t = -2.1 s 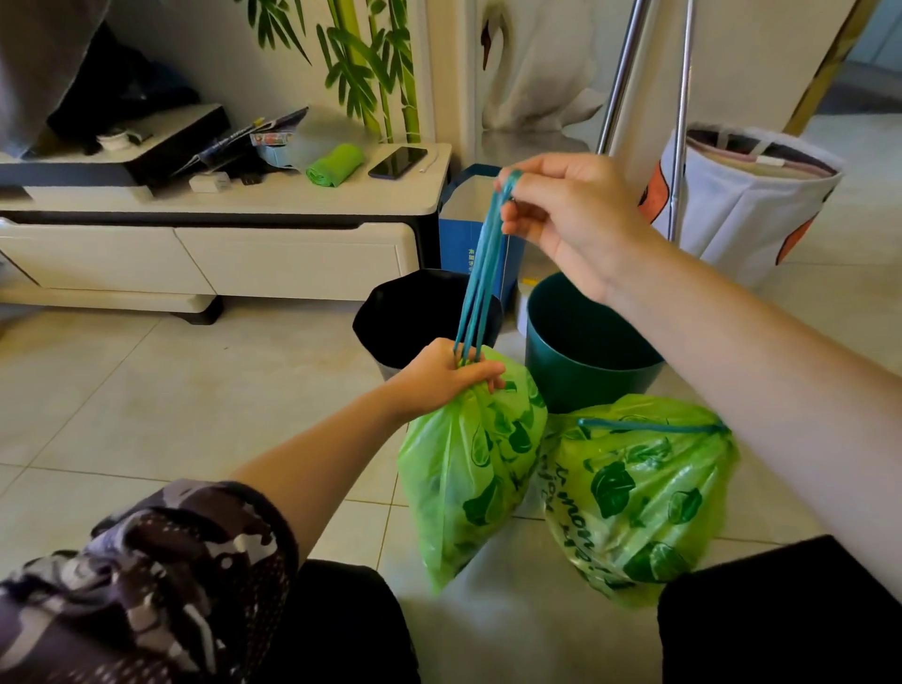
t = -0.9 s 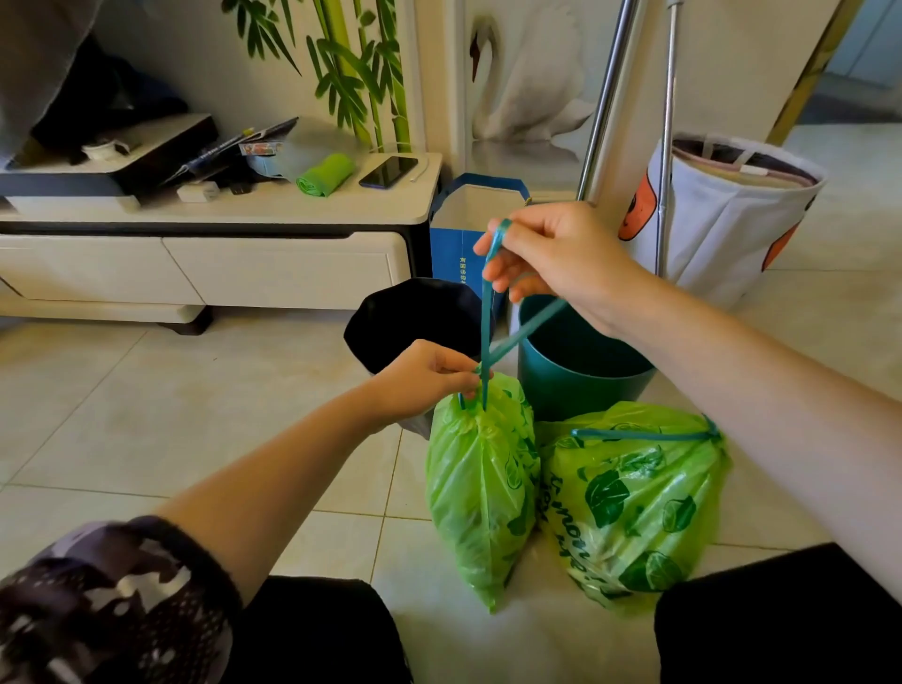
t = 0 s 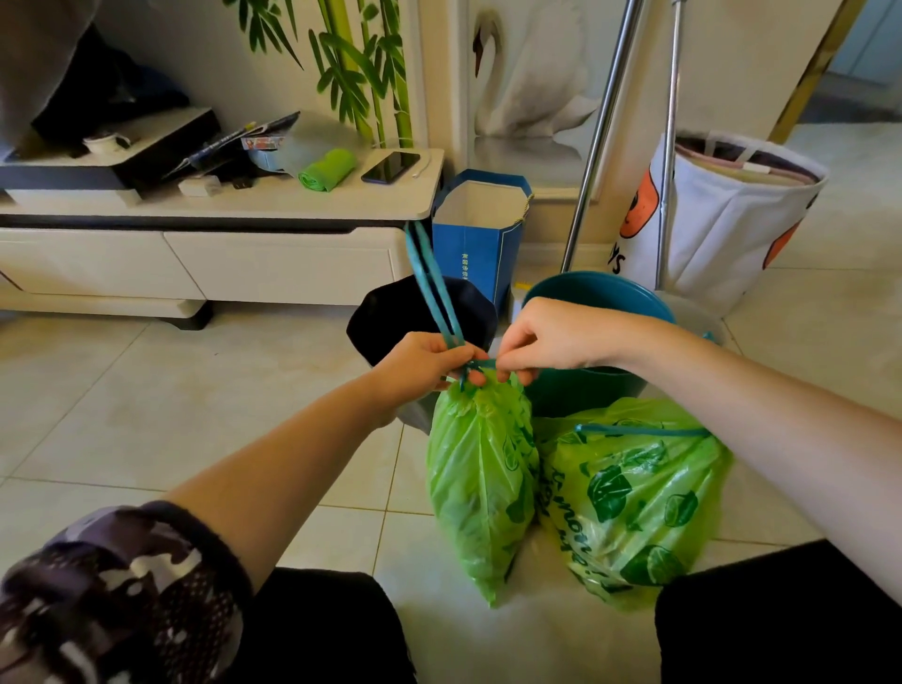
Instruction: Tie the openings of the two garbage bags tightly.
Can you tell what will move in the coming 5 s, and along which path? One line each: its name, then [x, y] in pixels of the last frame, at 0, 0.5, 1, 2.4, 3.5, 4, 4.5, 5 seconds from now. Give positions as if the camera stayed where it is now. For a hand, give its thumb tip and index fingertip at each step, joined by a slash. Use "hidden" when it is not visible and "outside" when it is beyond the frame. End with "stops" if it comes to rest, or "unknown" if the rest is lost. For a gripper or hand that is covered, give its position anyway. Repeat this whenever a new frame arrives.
slim green drawstring garbage bag: [482, 481] [479, 483] [478, 484] [478, 484] [477, 474] [478, 474] [483, 473] [498, 468]
left hand: [472, 348]/[483, 364] [476, 383]/[478, 382] [460, 379]/[466, 369] [480, 371]/[472, 366] [459, 357]/[460, 356] [425, 395]/[419, 406] [377, 285]/[371, 290] [516, 260]/[545, 284]
right hand: [494, 365]/[501, 383] [477, 398]/[475, 384] [473, 385]/[478, 385] [471, 363]/[490, 375] [534, 304]/[509, 314] [579, 353]/[570, 367] [558, 285]/[561, 290] [534, 254]/[533, 260]

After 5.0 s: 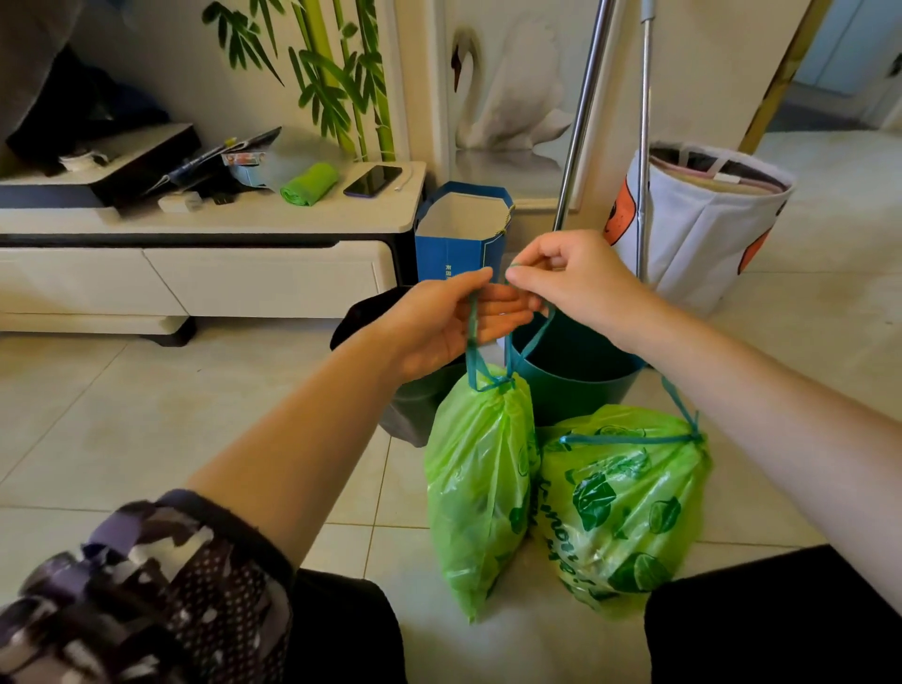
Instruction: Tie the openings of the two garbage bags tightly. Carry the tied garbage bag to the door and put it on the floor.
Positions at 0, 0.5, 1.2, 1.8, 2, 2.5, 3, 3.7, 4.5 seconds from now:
slim green drawstring garbage bag: [479, 482] [482, 485] [487, 486] [485, 477] [487, 463] [514, 354] [537, 253] outside hidden
round green leaf-print garbage bag: [620, 503] [620, 503] [622, 507] [622, 498] [619, 485] [611, 431] [623, 380] outside hidden
left hand: [491, 276]/[521, 298] [486, 256]/[496, 260] [496, 274]/[512, 276] [512, 275]/[525, 276] [536, 274]/[548, 276] [580, 278]/[574, 286] [578, 266]/[565, 250] unknown
right hand: [509, 269]/[508, 275] [598, 318]/[582, 317] [626, 398]/[616, 375] [609, 359]/[593, 366] [611, 329]/[588, 317] [606, 302]/[587, 311] [734, 315]/[742, 297] unknown

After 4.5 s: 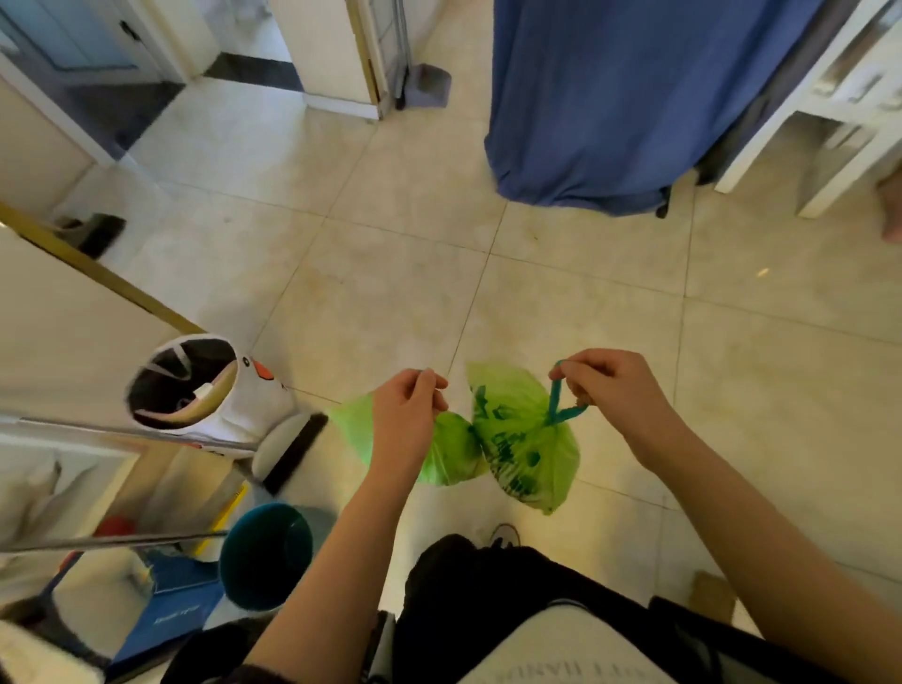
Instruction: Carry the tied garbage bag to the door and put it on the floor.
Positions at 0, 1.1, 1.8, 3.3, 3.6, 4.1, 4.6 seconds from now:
slim green drawstring garbage bag: [427, 443] outside outside outside outside outside outside
round green leaf-print garbage bag: [523, 434] outside outside outside outside outside outside
left hand: [428, 377]/[449, 390] outside outside outside outside outside outside
right hand: [566, 366]/[550, 378] outside outside outside outside outside unknown

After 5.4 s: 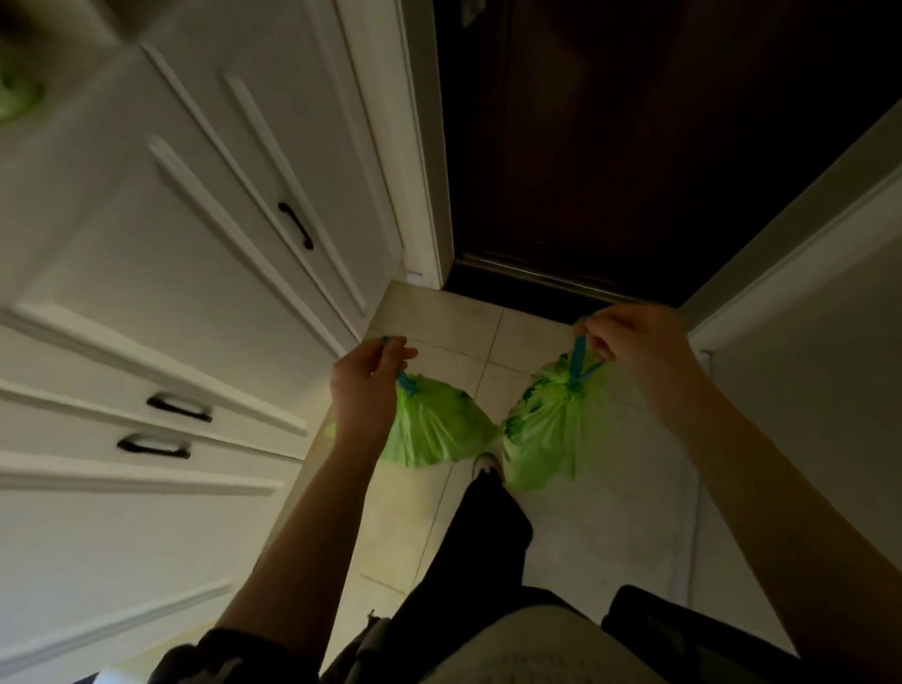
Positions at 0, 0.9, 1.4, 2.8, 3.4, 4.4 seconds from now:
slim green drawstring garbage bag: [430, 423] [455, 191] [443, 217] [419, 238] stops
round green leaf-print garbage bag: [548, 423] [522, 138] [481, 165] [455, 225] [461, 226] [454, 229]
left hand: [393, 343]/[406, 344] [420, 180]/[425, 186] [430, 209]/[430, 212] [395, 217]/[397, 215] [408, 243]/[409, 246] [412, 253]/[412, 249]
right hand: [589, 323]/[573, 335] [506, 107]/[513, 106] [485, 136]/[487, 141] [446, 186]/[449, 189] [452, 201]/[453, 200] [448, 204]/[443, 207]

